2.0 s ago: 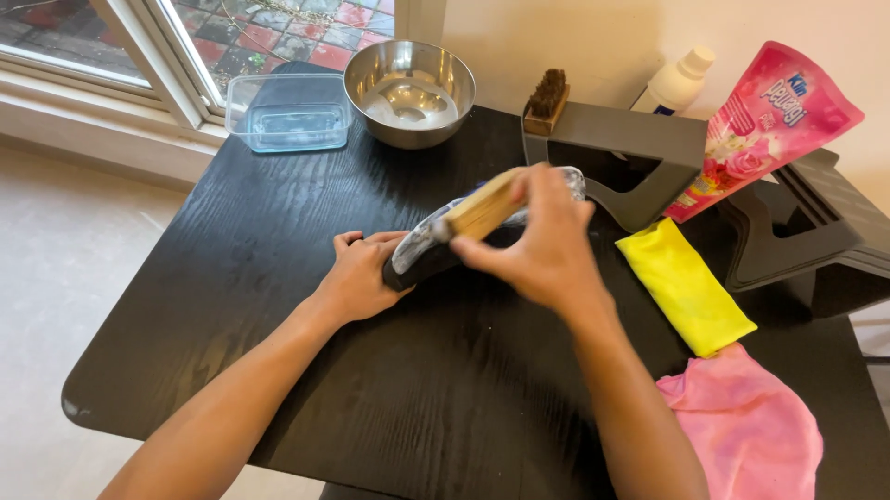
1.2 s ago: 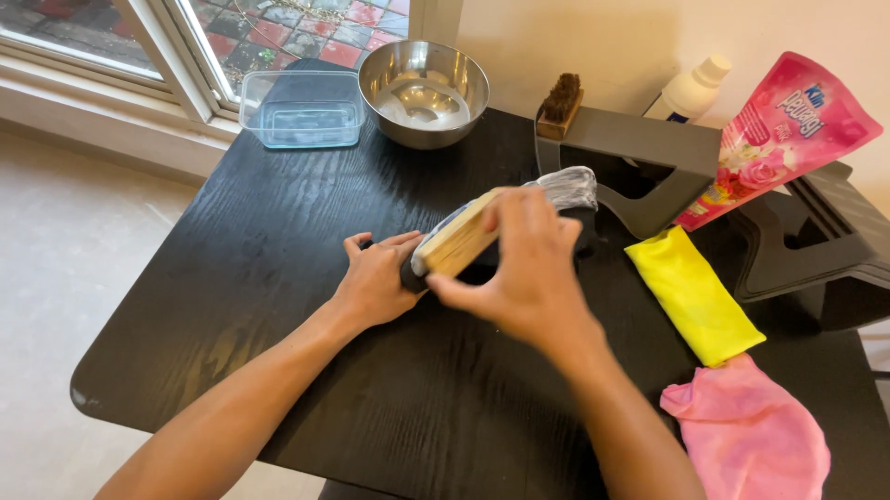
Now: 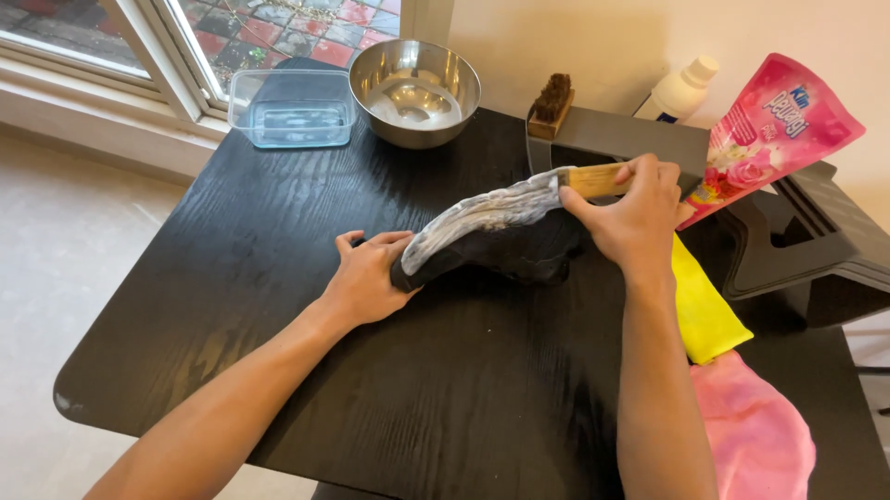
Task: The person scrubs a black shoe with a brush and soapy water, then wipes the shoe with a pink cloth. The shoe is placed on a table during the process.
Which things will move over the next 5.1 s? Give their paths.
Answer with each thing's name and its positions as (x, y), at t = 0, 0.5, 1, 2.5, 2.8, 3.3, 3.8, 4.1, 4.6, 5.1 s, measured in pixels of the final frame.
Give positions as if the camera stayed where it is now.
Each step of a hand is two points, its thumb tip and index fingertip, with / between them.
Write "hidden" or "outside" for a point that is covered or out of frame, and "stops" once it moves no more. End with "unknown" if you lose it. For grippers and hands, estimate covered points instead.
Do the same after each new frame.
black shoe: (498, 236) (493, 237) (482, 250) (546, 222) (459, 247) (480, 243) (474, 251) (496, 237) (457, 251) (479, 246)
wooden brush with blue bristles: (599, 181) (556, 181) (460, 222) (424, 253) (502, 194) (525, 181) (451, 226) (578, 172) (496, 195) (520, 199)
left hand: (425, 282)/(421, 245) (429, 281)/(421, 244) (425, 288)/(423, 244) (411, 280)/(420, 264) (424, 287)/(425, 245) (428, 288)/(425, 243) (421, 286)/(421, 250) (427, 285)/(423, 243) stops
right hand: (564, 198)/(624, 184) (525, 213)/(584, 183) (436, 274)/(485, 223) (412, 313)/(446, 250) (473, 233)/(524, 194) (491, 220)/(550, 179) (428, 284)/(471, 225) (547, 191)/(602, 168) (470, 233)/(526, 186) (489, 234)/(545, 193)

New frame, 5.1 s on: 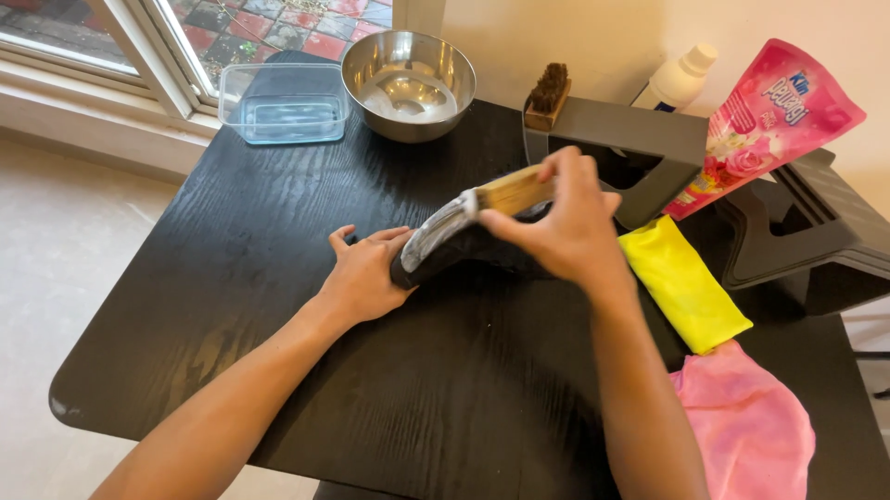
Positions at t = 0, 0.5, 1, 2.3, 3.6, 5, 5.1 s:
black shoe: (476, 239) (493, 231) (479, 244) (485, 233) stops
wooden brush with blue bristles: (516, 190) (585, 178) (450, 225) (468, 198) (563, 181) (575, 187) (549, 189)
right hand: (486, 226)/(542, 184) (547, 211)/(614, 166) (430, 285)/(480, 217) (440, 246)/(497, 193) (527, 212)/(590, 171) (537, 215)/(604, 173) (513, 220)/(577, 179)

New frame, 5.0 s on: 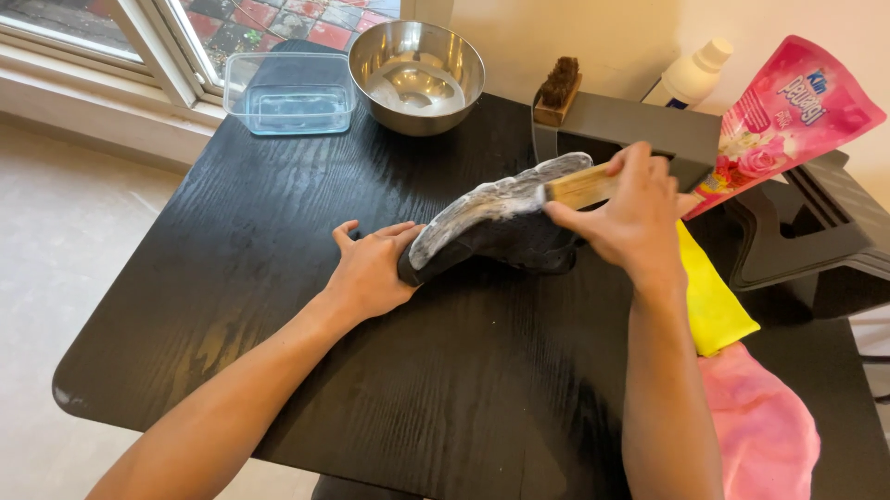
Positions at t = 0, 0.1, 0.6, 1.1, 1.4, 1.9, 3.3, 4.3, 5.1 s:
black shoe: (498, 228) (495, 228) (496, 229) (489, 230) (501, 227) (566, 205) (573, 205) (483, 232) (499, 227)
wooden brush with blue bristles: (585, 186) (560, 187) (563, 181) (528, 176) (590, 171) (444, 236) (451, 230) (532, 179) (607, 163)
right hand: (546, 213)/(616, 172) (522, 218)/(589, 178) (526, 217)/(592, 175) (495, 213)/(555, 176) (552, 200)/(617, 166) (426, 300)/(475, 234) (434, 298)/(479, 225) (496, 216)/(561, 174) (573, 188)/(625, 168)

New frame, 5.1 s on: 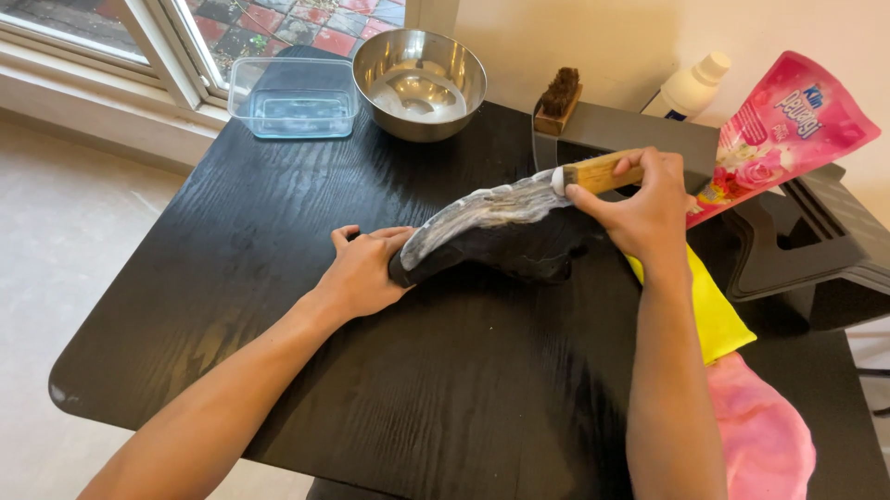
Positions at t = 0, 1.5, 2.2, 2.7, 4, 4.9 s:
wooden brush with blue bristles: (605, 172) (625, 159) (643, 182) (610, 171) (536, 183) (550, 178)
right hand: (571, 196)/(623, 178) (602, 210)/(653, 175) (617, 207)/(676, 179) (581, 177)/(640, 167) (504, 213)/(558, 182) (516, 219)/(573, 188)

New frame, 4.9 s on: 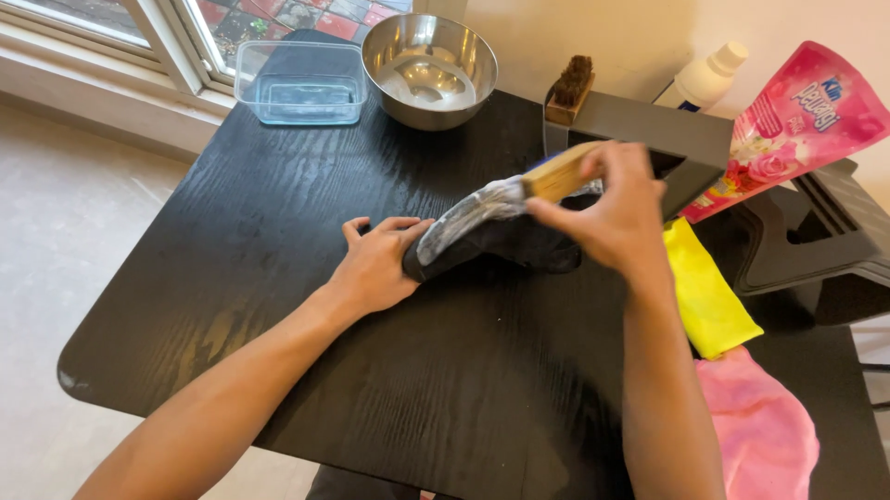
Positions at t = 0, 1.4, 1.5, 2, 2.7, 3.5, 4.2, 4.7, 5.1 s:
black shoe: (503, 229) (508, 235) (511, 238) (514, 241) (508, 229) (500, 232) (502, 230) (509, 231) (517, 242)
wooden brush with blue bristles: (565, 171) (666, 165) (666, 172) (658, 179) (619, 167) (555, 181) (575, 175) (579, 183) (641, 183)
right hand: (528, 212)/(588, 181) (650, 185)/(707, 163) (668, 176)/(709, 169) (659, 173)/(701, 177) (576, 187)/(647, 158) (526, 202)/(553, 148) (537, 192)/(571, 149) (550, 211)/(575, 156) (611, 212)/(664, 139)

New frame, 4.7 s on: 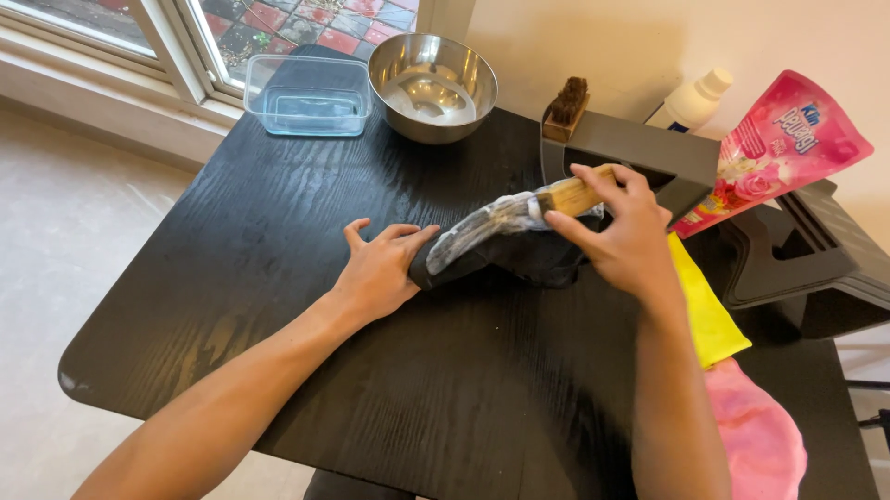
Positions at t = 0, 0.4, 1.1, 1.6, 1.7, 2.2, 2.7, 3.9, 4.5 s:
wooden brush with blue bristles: (576, 194) (635, 194) (618, 182) (634, 166) (633, 165) (635, 166) (638, 180) (593, 190) (618, 181)
left hand: (426, 273)/(432, 226) (417, 273)/(446, 225) (407, 287)/(442, 230) (431, 272)/(432, 232) (433, 271)/(431, 231) (430, 273)/(433, 231) (423, 271)/(437, 239) (421, 276)/(428, 236) (440, 281)/(443, 237)
right hand: (548, 221)/(572, 168) (607, 222)/(657, 153) (595, 216)/(641, 148) (603, 200)/(666, 150) (601, 198)/(667, 153) (603, 205)/(661, 165) (624, 223)/(667, 172) (556, 218)/(618, 186) (579, 199)/(641, 184)

